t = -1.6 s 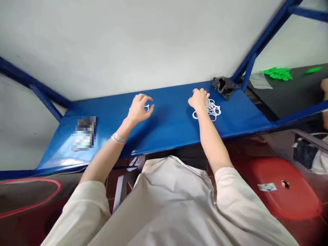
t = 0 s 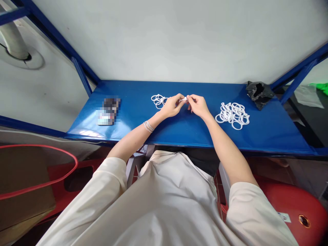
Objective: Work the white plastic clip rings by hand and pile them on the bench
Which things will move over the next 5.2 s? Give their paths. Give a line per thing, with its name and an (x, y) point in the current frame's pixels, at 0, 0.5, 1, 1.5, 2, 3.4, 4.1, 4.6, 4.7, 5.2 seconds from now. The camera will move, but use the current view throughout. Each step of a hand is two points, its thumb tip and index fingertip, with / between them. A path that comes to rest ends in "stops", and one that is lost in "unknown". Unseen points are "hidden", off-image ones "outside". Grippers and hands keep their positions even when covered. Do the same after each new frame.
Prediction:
white plastic clip ring: (183, 101) (183, 103) (183, 108) (181, 99) (177, 98) (174, 101) (180, 105) (180, 103) (179, 104) (173, 101)
left hand: (186, 100)/(184, 102) (186, 103)/(181, 107) (187, 105)/(178, 110) (180, 92)/(176, 102) (177, 85)/(176, 100) (176, 99)/(173, 98) (189, 108)/(182, 101) (182, 100)/(181, 107) (181, 101)/(180, 108) (178, 101)/(172, 106)
right hand: (183, 94)/(184, 101) (180, 99)/(187, 107) (179, 102)/(181, 111) (182, 94)/(184, 98) (181, 101)/(184, 101) (181, 103)/(182, 104) (180, 101)/(184, 103) (184, 100)/(182, 101) (183, 101)/(182, 102) (182, 103)/(181, 104)

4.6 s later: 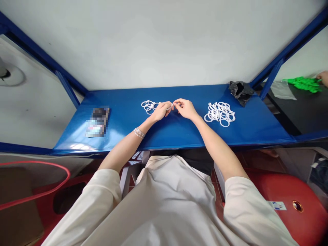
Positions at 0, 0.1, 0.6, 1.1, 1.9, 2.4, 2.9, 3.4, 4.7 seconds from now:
white plastic clip ring: (169, 107) (169, 108) (163, 106) (160, 103) (158, 104) hidden hidden hidden hidden
left hand: (171, 104)/(171, 110) (170, 105)/(170, 111) (167, 105)/(161, 110) (163, 101)/(161, 105) (160, 103)/(159, 103) (174, 107)/(172, 107) (174, 104)/(168, 109) (174, 104)/(169, 109) unknown
right hand: (173, 104)/(172, 105) (172, 105)/(171, 106) (172, 107)/(171, 107) (184, 100)/(183, 99) (206, 100)/(207, 94) (173, 105)/(173, 99) (167, 107)/(173, 110) (166, 108)/(173, 109) (174, 105)/(174, 108)

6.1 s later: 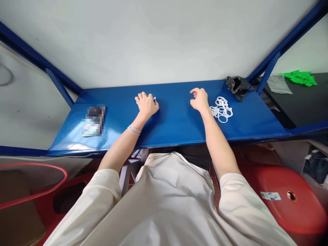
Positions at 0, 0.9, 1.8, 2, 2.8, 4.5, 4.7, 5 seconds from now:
white plastic clip ring: hidden (172, 102) (171, 104) (172, 107) (173, 106) (162, 100) (158, 99) (152, 98)
left hand: (156, 101)/(153, 100) (173, 100)/(170, 102) (176, 107)/(171, 107) (178, 110)/(172, 111) (175, 106)/(173, 110) (166, 95)/(159, 105) (162, 96)/(157, 104) (155, 97)/(153, 99)
right hand: (193, 101)/(189, 94) (172, 104)/(175, 96) (171, 107)/(171, 107) (172, 110)/(169, 107) (172, 108)/(169, 106) (174, 105)/(173, 106) (186, 98)/(186, 98) (199, 103)/(201, 99)

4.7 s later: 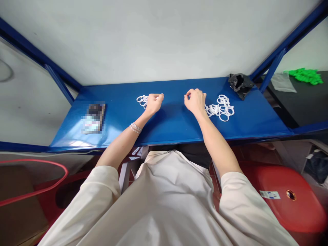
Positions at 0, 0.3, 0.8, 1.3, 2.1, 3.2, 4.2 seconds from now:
white plastic clip ring: (202, 105) (202, 104) (180, 105) (174, 100) (175, 104) (173, 101) (168, 98)
left hand: (163, 93)/(158, 101) (155, 95)/(153, 97) (166, 97)/(161, 94) (174, 102)/(171, 102) (183, 114)/(168, 109) (176, 100)/(171, 99) (172, 95)/(173, 93)
right hand: (187, 96)/(187, 96) (200, 101)/(202, 97) (178, 99)/(177, 96) (172, 105)/(172, 95) (176, 106)/(170, 105) (170, 101)/(171, 105) (165, 107)/(172, 109)

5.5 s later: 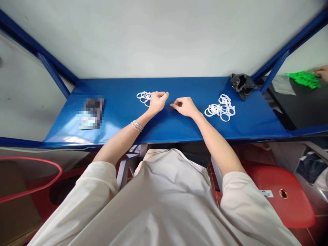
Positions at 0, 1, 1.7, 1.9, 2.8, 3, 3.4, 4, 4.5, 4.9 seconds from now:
white plastic clip ring: hidden (209, 112) (201, 112) (194, 105) (172, 96) (171, 97) (172, 95) (173, 94) (164, 92) (164, 92)
left hand: (170, 90)/(160, 100) (161, 93)/(160, 94) (167, 97)/(166, 97) (173, 97)/(171, 99) (180, 102)/(170, 101) (180, 103)/(170, 101) (178, 101)/(170, 99) (177, 95)/(171, 99) (167, 89)/(166, 91) (166, 87)/(167, 87)
right hand: (167, 104)/(173, 108) (209, 105)/(209, 106) (204, 108)/(202, 110) (196, 101)/(195, 103) (166, 85)/(169, 92) (165, 86)/(169, 93) (171, 83)/(169, 94) unknown

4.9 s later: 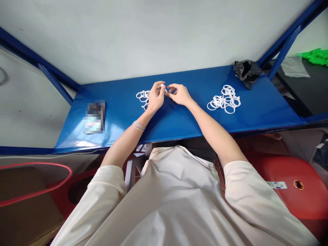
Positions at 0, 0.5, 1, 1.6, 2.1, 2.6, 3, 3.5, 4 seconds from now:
left hand: (165, 83)/(166, 83) (167, 84)/(169, 88) (164, 81)/(161, 96) (165, 80)/(163, 94) unknown
right hand: (164, 93)/(165, 88) (162, 96)/(164, 86) (160, 101)/(163, 93) (161, 101)/(163, 95) (161, 102)/(163, 96) (160, 102)/(163, 96) (180, 87)/(193, 81) (186, 90)/(199, 82) (210, 106)/(221, 85)

